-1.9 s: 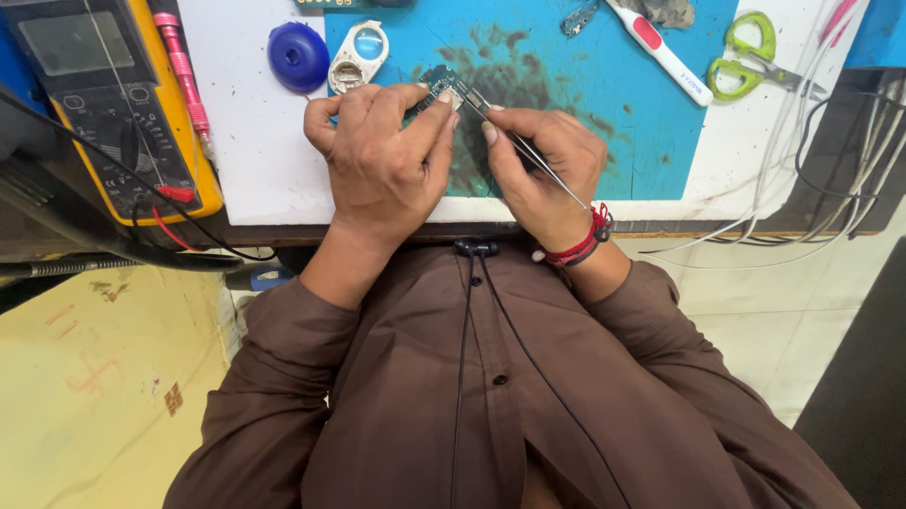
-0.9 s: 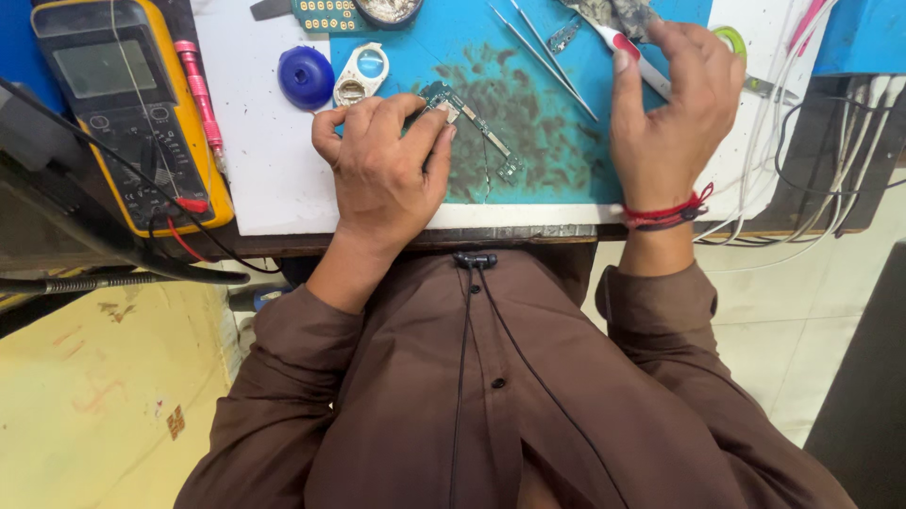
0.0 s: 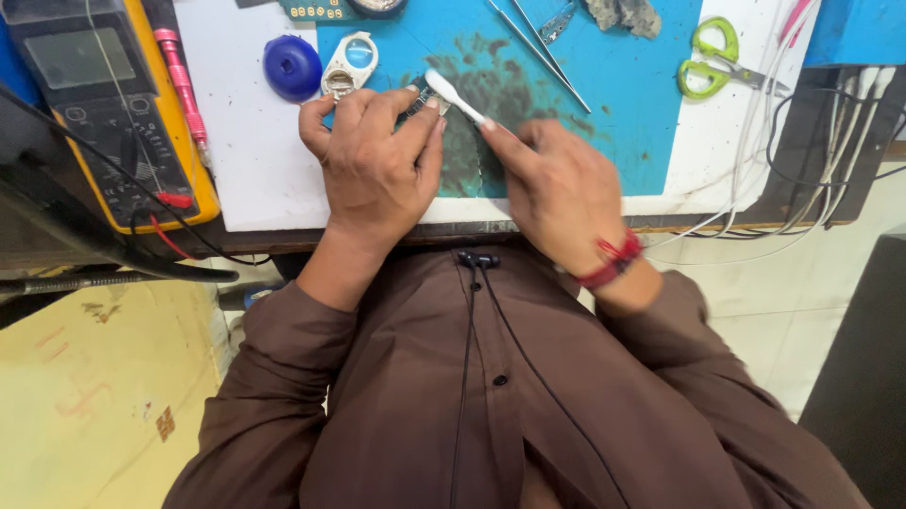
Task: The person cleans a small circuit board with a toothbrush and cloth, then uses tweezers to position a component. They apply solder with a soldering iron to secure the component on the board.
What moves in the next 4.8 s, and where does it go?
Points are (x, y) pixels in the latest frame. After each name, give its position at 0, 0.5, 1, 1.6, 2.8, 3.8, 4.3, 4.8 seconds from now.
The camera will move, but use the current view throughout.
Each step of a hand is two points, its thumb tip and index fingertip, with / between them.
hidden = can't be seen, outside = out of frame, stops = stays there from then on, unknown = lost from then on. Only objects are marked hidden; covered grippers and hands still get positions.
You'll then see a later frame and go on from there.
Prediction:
white and red toothbrush: (507, 139) (510, 148) (516, 152) (505, 143) (489, 144) (560, 110) (524, 115) (483, 125)
small green circuit board: (439, 102) (434, 99) (435, 94) (438, 97) (448, 94) (443, 129) (439, 131) (436, 132)
left hand: (436, 125)/(438, 101) (439, 123)/(436, 105) (439, 125)/(435, 104) (438, 124)/(435, 100) (434, 122)/(427, 103) (438, 133)/(436, 59) (447, 137)/(413, 59) (445, 140)/(416, 51)
right hand: (519, 165)/(486, 123) (522, 178)/(493, 136) (524, 184)/(494, 140) (514, 176)/(483, 129) (514, 182)/(486, 140) (562, 124)/(550, 107) (519, 125)/(484, 111) (489, 131)/(457, 116)

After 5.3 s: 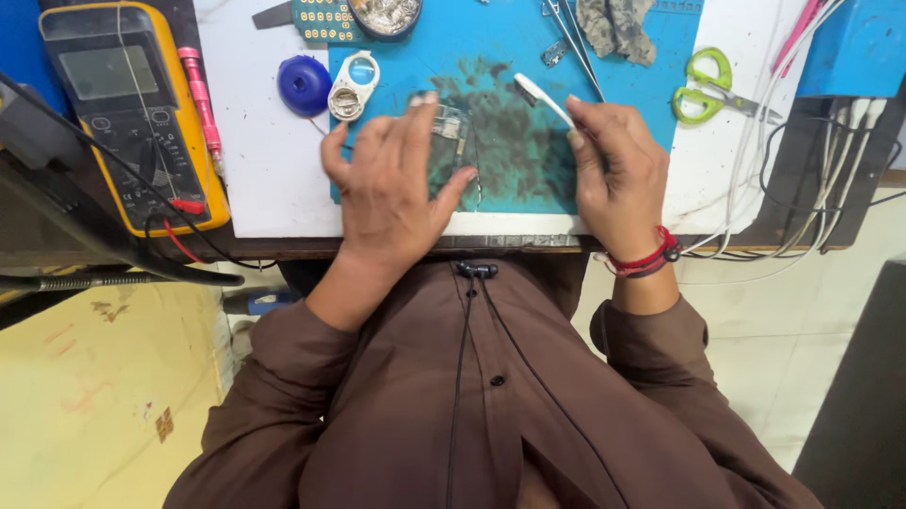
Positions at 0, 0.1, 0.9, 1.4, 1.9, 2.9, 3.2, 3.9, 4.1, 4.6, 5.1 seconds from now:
white and red toothbrush: (580, 131) (575, 131) (569, 121) (549, 139) (588, 133) (541, 180) (534, 184) (531, 178) (532, 183) (517, 161) (535, 205)
small green circuit board: (450, 136) (465, 141) (474, 144) (483, 141) (484, 133) (481, 133) (481, 131) (484, 132) (480, 135) (473, 134) (481, 137)
left hand: (471, 176)/(430, 98) (467, 176)/(459, 102) (475, 170)/(471, 121) (482, 169)/(478, 120) (475, 161)/(471, 114) (473, 154)/(463, 110) stops
right hand: (571, 134)/(567, 110) (570, 140)/(563, 117) (556, 137)/(526, 128) (529, 154)/(501, 145) (573, 151)/(558, 120) (527, 202)/(507, 154) (524, 199)/(506, 151) (522, 215)/(506, 154) stops

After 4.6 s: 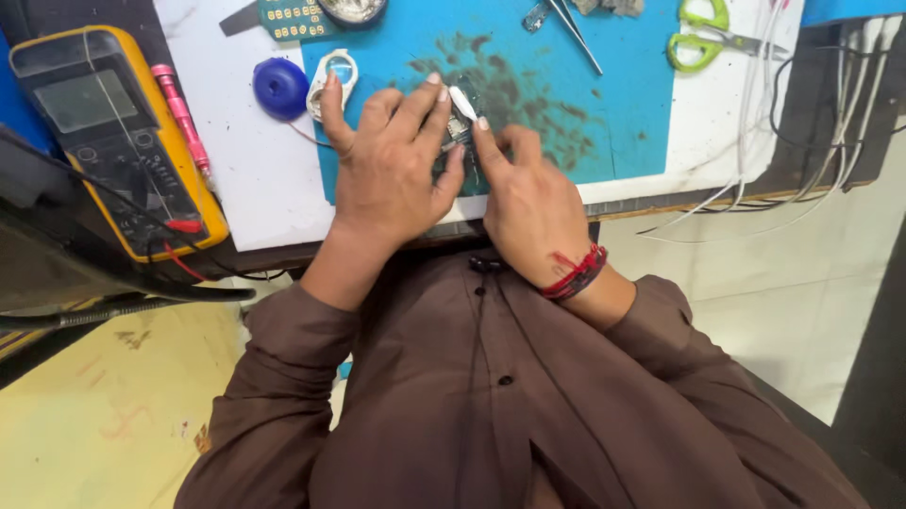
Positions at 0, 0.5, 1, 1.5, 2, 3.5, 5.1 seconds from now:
metal tweezers: (573, 30) (573, 30) (573, 30) (573, 30) (594, 29) (547, 145) (548, 145)
white and red toothbrush: (498, 150) (521, 194) (507, 152) (651, 56) (664, 36) stops
left hand: (466, 151)/(446, 103) (463, 150)/(446, 99) (467, 153)/(449, 104) (460, 152)/(448, 102) (446, 147)/(449, 105) unknown
right hand: (516, 203)/(495, 139) (517, 204)/(494, 142) (512, 193)/(489, 130) (639, 86)/(632, 53) (611, 42)/(613, 45) (506, 131)/(511, 119) (506, 132)/(511, 120)

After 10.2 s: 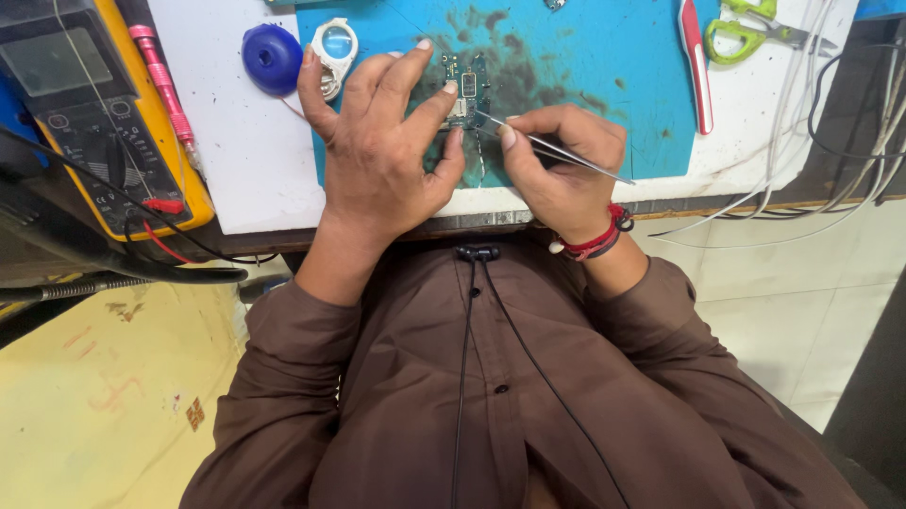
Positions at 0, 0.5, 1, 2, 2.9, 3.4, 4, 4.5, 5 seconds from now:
metal tweezers: (558, 150) (558, 151) (564, 129) (518, 136) (521, 144) (532, 139) (528, 143) (526, 131) (517, 140)
small green circuit board: (463, 102) (461, 102) (427, 91) (429, 104) (431, 106) (430, 103) (429, 102) (437, 106) (430, 94)
left hand: (448, 137)/(446, 104) (466, 151)/(451, 143) (433, 146)/(417, 126) (423, 126)/(418, 101) (425, 125)/(419, 102) (422, 120)/(414, 94) (435, 142)/(434, 134) (419, 118)/(419, 85) (414, 128)/(423, 112)
right hand: (511, 128)/(519, 124) (535, 140)/(543, 130) (530, 118)/(535, 92) (478, 115)/(488, 106) (476, 122)/(487, 115) (484, 116)/(496, 110) (486, 140)/(500, 127) (483, 114)/(495, 97) (476, 120)/(487, 110)

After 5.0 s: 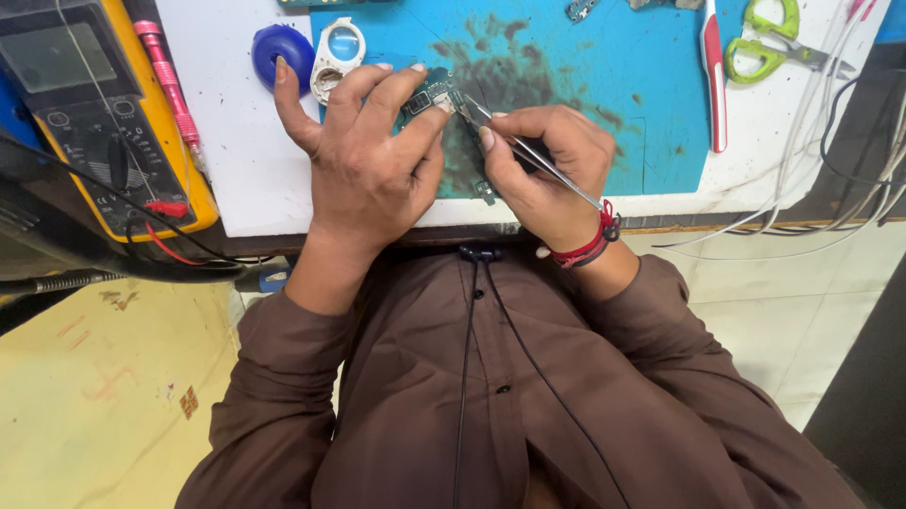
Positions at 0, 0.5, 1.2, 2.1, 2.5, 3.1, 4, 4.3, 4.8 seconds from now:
metal tweezers: (532, 154) (536, 155) (555, 151) (484, 137) (514, 159) (506, 163) (502, 166) (491, 173) (485, 182)
small green circuit board: (446, 103) (449, 101) (460, 110) (400, 98) (434, 112) (428, 118) stops
left hand: (428, 137)/(438, 121) (435, 141)/(446, 123) (458, 143)/(453, 129) (400, 133)/(400, 117) (432, 146)/(432, 133) (427, 150)/(428, 140) stops
right hand: (492, 131)/(504, 122) (498, 136)/(509, 127) (519, 131)/(528, 126) (439, 118)/(446, 106) (474, 140)/(483, 130) (469, 146)/(475, 134) (467, 149)/(473, 134) (461, 155)/(467, 138) (459, 160)/(463, 143)

